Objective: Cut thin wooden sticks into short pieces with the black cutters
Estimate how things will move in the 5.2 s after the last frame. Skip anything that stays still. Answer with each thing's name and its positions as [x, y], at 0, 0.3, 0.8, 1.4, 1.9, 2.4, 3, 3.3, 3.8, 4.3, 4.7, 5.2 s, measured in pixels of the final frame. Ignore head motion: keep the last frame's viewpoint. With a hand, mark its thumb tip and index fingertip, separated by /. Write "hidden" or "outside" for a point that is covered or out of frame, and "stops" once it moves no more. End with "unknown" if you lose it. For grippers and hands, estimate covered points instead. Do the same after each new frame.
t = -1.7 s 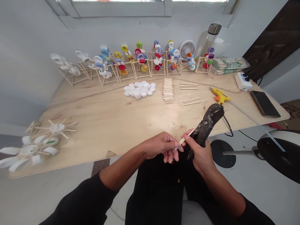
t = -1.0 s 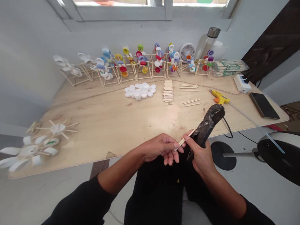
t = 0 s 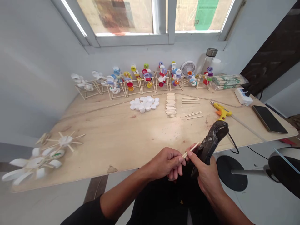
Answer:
black cutters: [210, 146] [209, 148] [207, 147] [188, 159] [187, 158] [188, 158] [188, 160] [188, 162] [187, 163] [187, 164] [187, 165] [187, 168]
thin wooden sticks: [189, 151] [189, 152] [190, 151] [177, 136] [182, 141] [185, 144] [186, 147] [186, 148] [186, 150] [184, 150] stops
left hand: [188, 159]/[186, 169] [187, 159]/[184, 168] [186, 155]/[184, 162] [174, 144]/[171, 150] [178, 147]/[176, 153] [181, 149]/[179, 154] [181, 152]/[179, 157] [181, 152]/[179, 158] [179, 153]/[178, 158] [177, 153]/[177, 158] [177, 155]/[177, 157] [176, 155]/[178, 154]
right hand: [189, 151]/[190, 149] [188, 153]/[191, 150] [187, 153]/[190, 148] [184, 171]/[181, 163] [184, 171]/[180, 163] [185, 172]/[181, 165] [185, 174]/[183, 170] [185, 175]/[185, 174] [185, 175]/[186, 178] [184, 176]/[184, 176] [183, 174]/[184, 178] [182, 173]/[183, 177]

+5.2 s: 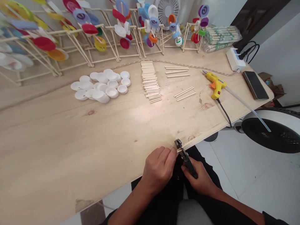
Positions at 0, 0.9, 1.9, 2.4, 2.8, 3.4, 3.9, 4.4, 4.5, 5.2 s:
black cutters: [186, 159] [186, 160] [190, 162] [190, 165] [190, 165] [187, 160] [185, 158] [188, 157] [190, 156] [191, 163]
thin wooden sticks: [184, 149] [185, 151] [187, 149] [191, 158] [194, 161] [187, 152] [184, 146] [188, 149] [189, 153] [189, 157]
left hand: [175, 156]/[177, 153] [178, 161]/[180, 158] [179, 158]/[178, 154] [183, 169]/[185, 162] [189, 171]/[189, 171] [182, 160]/[182, 161] [176, 154]/[175, 153] [179, 159]/[179, 158] [178, 161]/[178, 163] [187, 165]/[185, 162]
right hand: [183, 167]/[185, 171] [185, 175]/[186, 179] [188, 184]/[189, 186] [192, 182]/[191, 181] [193, 179]/[194, 179] [189, 174]/[190, 178] [184, 168]/[183, 172] [186, 172]/[187, 177] [187, 174]/[189, 178] [190, 180]/[192, 182]

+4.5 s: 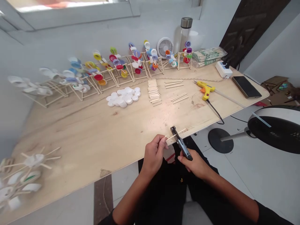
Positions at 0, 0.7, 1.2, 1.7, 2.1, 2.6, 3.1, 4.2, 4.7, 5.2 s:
black cutters: [181, 144] [181, 148] [181, 149] [181, 150] [182, 151] [180, 147] [180, 147] [180, 149] [179, 146] [182, 149]
left hand: [166, 139]/[168, 143] [172, 142]/[173, 142] [169, 142]/[170, 139] [171, 146]/[173, 149] [175, 144]/[176, 152] [169, 140]/[171, 140] [171, 139]/[171, 146] [171, 142]/[173, 148] [167, 141]/[169, 138] [170, 143]/[173, 140]
right hand: [179, 157]/[181, 161] [181, 161]/[182, 163] [182, 163]/[183, 165] [184, 161]/[185, 162] [184, 161]/[184, 161] [181, 158]/[182, 162] [181, 157]/[182, 159] [180, 158]/[182, 160] [178, 157]/[180, 161] [183, 158]/[184, 160]

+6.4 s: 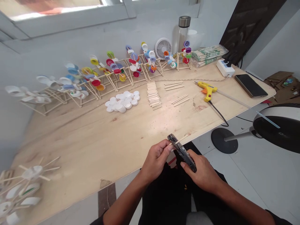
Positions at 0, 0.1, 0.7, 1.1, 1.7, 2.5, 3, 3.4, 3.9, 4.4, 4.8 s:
left hand: [174, 146]/[176, 151] [173, 145]/[176, 151] [175, 145]/[176, 152] [174, 145]/[175, 147] [173, 146]/[175, 151] [169, 145]/[172, 142] [175, 147]/[178, 154] [173, 142]/[175, 145] [172, 145]/[174, 148] [174, 148]/[175, 157] [168, 145]/[171, 141]

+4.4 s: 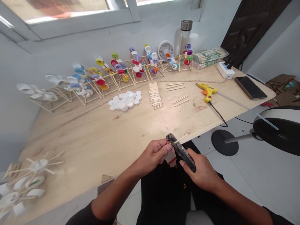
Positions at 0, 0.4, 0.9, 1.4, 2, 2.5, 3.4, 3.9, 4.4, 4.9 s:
black cutters: [182, 153] [180, 147] [180, 150] [180, 149] [178, 149] [177, 149] [178, 148] [180, 152] [178, 149] [179, 151]
left hand: [173, 145]/[174, 154] [168, 143]/[171, 139] [171, 144]/[173, 149] [170, 143]/[173, 147] [168, 143]/[172, 147] [166, 144]/[168, 143] [167, 144]/[169, 143] [170, 145]/[172, 154] [168, 144]/[169, 143] [170, 145]/[173, 152]
right hand: [183, 163]/[186, 165] [179, 159]/[181, 163] [181, 162]/[185, 163] [180, 160]/[184, 164] [178, 160]/[182, 163] [177, 160]/[179, 163] [178, 160]/[181, 164] [182, 163]/[185, 164] [178, 159]/[181, 164] [181, 162]/[184, 164]

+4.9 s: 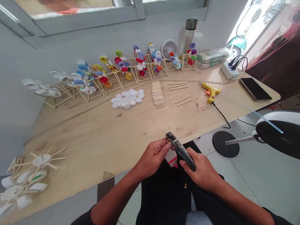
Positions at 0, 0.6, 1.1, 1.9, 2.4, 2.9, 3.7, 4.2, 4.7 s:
black cutters: [181, 151] [178, 146] [178, 146] [180, 148] [182, 151] [181, 153] hidden hidden [181, 153]
left hand: [173, 144]/[175, 152] [171, 140]/[173, 146] [168, 140]/[169, 144] [168, 142]/[170, 142] [169, 142]/[170, 145] [168, 141]/[169, 145] [165, 141]/[168, 149] [168, 143]/[168, 152] [171, 146]/[173, 154]
right hand: [183, 162]/[185, 164] [179, 157]/[180, 156] [177, 158]/[178, 160] [182, 160]/[182, 163] [180, 160]/[182, 162] [178, 158]/[179, 159] unknown

